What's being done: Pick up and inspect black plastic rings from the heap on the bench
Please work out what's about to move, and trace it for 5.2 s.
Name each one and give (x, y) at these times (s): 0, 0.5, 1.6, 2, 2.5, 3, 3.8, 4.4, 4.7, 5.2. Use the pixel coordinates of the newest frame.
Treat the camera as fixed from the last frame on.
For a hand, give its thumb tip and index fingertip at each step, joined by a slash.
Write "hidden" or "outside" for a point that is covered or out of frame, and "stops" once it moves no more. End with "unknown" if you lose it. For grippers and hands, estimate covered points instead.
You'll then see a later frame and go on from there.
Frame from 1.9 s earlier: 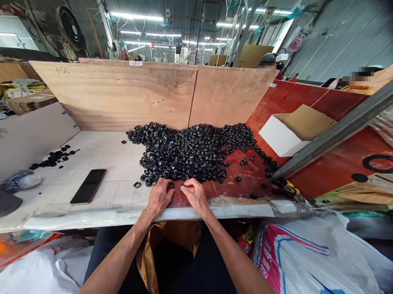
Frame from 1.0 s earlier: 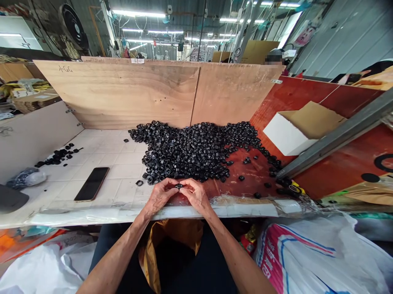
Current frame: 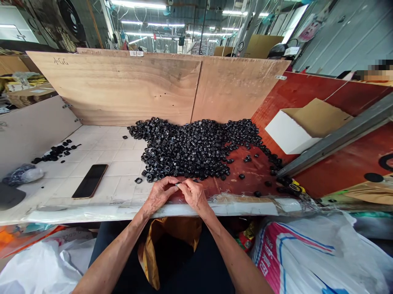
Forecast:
black plastic ring: (177, 185) (177, 184) (173, 209) (175, 213) (176, 225) hidden hidden hidden hidden hidden
left hand: (215, 188)/(217, 185) (214, 186)/(215, 184) (212, 215)/(214, 210) (211, 223)/(215, 218) (206, 241)/(217, 236) (211, 223)/(213, 219) (213, 188)/(215, 183) (218, 190)/(218, 186) stops
right hand: (218, 185)/(215, 189) (217, 185)/(218, 192) (215, 208)/(215, 215) (214, 218)/(216, 222) (213, 224)/(216, 236) (228, 191)/(226, 187) (221, 188)/(218, 182) (220, 189)/(220, 187) stops

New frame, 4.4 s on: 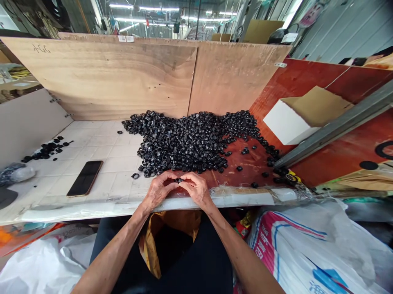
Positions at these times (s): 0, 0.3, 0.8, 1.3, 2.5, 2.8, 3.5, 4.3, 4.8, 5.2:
black plastic ring: hidden hidden hidden hidden (168, 173) (174, 178) (179, 180) stops
left hand: (215, 184)/(215, 180) (215, 184)/(216, 179) (214, 184)/(216, 180) (214, 182)/(213, 180) (207, 177)/(205, 168) (211, 180)/(212, 176) (216, 185)/(219, 177) (214, 183)/(216, 178) stops
right hand: (218, 183)/(217, 181) (218, 183)/(216, 180) (218, 183)/(216, 180) (218, 185)/(218, 188) (226, 180)/(222, 177) (226, 180)/(223, 178) (223, 182)/(220, 177) (217, 180)/(217, 176) stops

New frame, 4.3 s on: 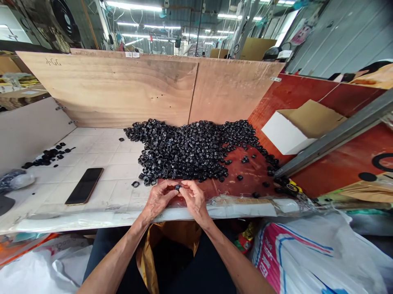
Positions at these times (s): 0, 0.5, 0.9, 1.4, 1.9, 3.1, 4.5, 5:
black plastic ring: hidden hidden hidden hidden hidden hidden (190, 199) (173, 194)
left hand: (215, 191)/(217, 187) (216, 192)/(216, 187) (215, 192)/(216, 188) (216, 191)/(216, 188) (215, 192)/(216, 189) (216, 193)/(216, 190) (210, 198)/(212, 198) (208, 200)/(207, 193)
right hand: (218, 189)/(218, 184) (219, 191)/(216, 189) (218, 189)/(215, 186) (218, 190)/(214, 188) (218, 188)/(217, 182) (216, 191)/(214, 191) (230, 204)/(224, 199) (215, 197)/(211, 193)

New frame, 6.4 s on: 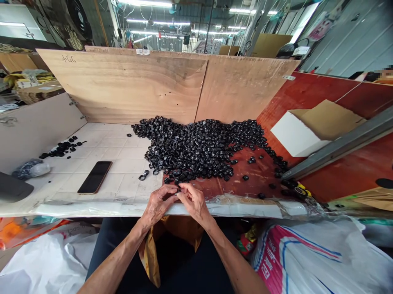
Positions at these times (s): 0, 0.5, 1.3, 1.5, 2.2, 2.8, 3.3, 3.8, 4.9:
black plastic ring: (177, 192) (177, 193) (176, 190) (175, 190) (180, 187) (177, 189) (179, 207) hidden (174, 188)
left hand: (214, 197)/(214, 193) (213, 197)/(212, 193) (211, 197)/(207, 190) (211, 197)/(206, 190) (210, 198)/(209, 194) (209, 197)/(206, 191) (212, 201)/(210, 193) (212, 200)/(213, 194) (212, 193)/(211, 187)
right hand: (216, 194)/(215, 188) (217, 196)/(214, 194) (214, 195)/(214, 186) (214, 194)/(213, 185) (215, 192)/(212, 186) (210, 190)/(210, 185) (207, 180)/(208, 176) (157, 163)/(155, 160) (223, 196)/(218, 195)

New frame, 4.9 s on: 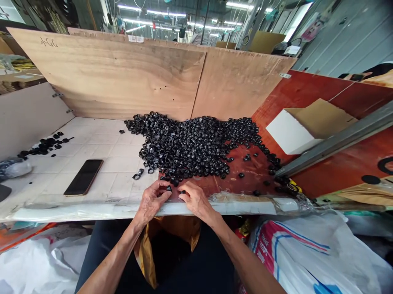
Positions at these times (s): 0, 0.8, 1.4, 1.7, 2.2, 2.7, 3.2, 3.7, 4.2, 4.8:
black plastic ring: (168, 189) (172, 189) (172, 191) (172, 191) (171, 190) (172, 200) hidden hidden hidden hidden
left hand: (209, 192)/(208, 186) (211, 194)/(209, 189) (210, 195)/(210, 190) (210, 195)/(210, 190) (209, 194)/(208, 189) (212, 203)/(213, 197) (205, 194)/(203, 188) (203, 190)/(206, 188) (199, 196)/(198, 188) (208, 197)/(208, 189)
right hand: (220, 196)/(216, 194) (213, 194)/(210, 188) (214, 188)/(213, 197) (214, 193)/(211, 194) (212, 196)/(212, 195) (214, 200)/(214, 199) (214, 185)/(213, 177) (219, 184)/(220, 186) (218, 188)/(218, 187) (214, 193)/(211, 190)

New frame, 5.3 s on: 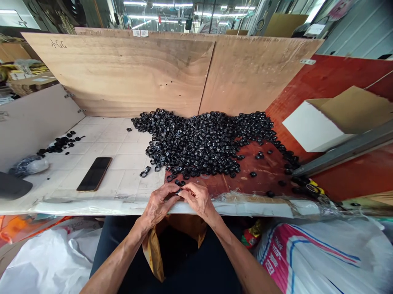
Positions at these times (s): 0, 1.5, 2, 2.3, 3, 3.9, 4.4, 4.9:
black plastic ring: (179, 192) (177, 206) hidden hidden hidden hidden hidden hidden
black plastic ring: hidden hidden (178, 184) (175, 183) (173, 181) (175, 193) (174, 194) (176, 186)
left hand: (215, 197)/(217, 191) (212, 215)/(217, 209) (213, 188)/(219, 181) (215, 189)/(214, 182) (212, 187)/(208, 186) (215, 191)/(214, 186) stops
right hand: (217, 191)/(218, 195) (218, 208)/(218, 211) (228, 186)/(219, 173) (220, 186)/(216, 187) (218, 186)/(219, 180) (216, 186)/(216, 193) (218, 190)/(215, 187) (218, 186)/(216, 184)

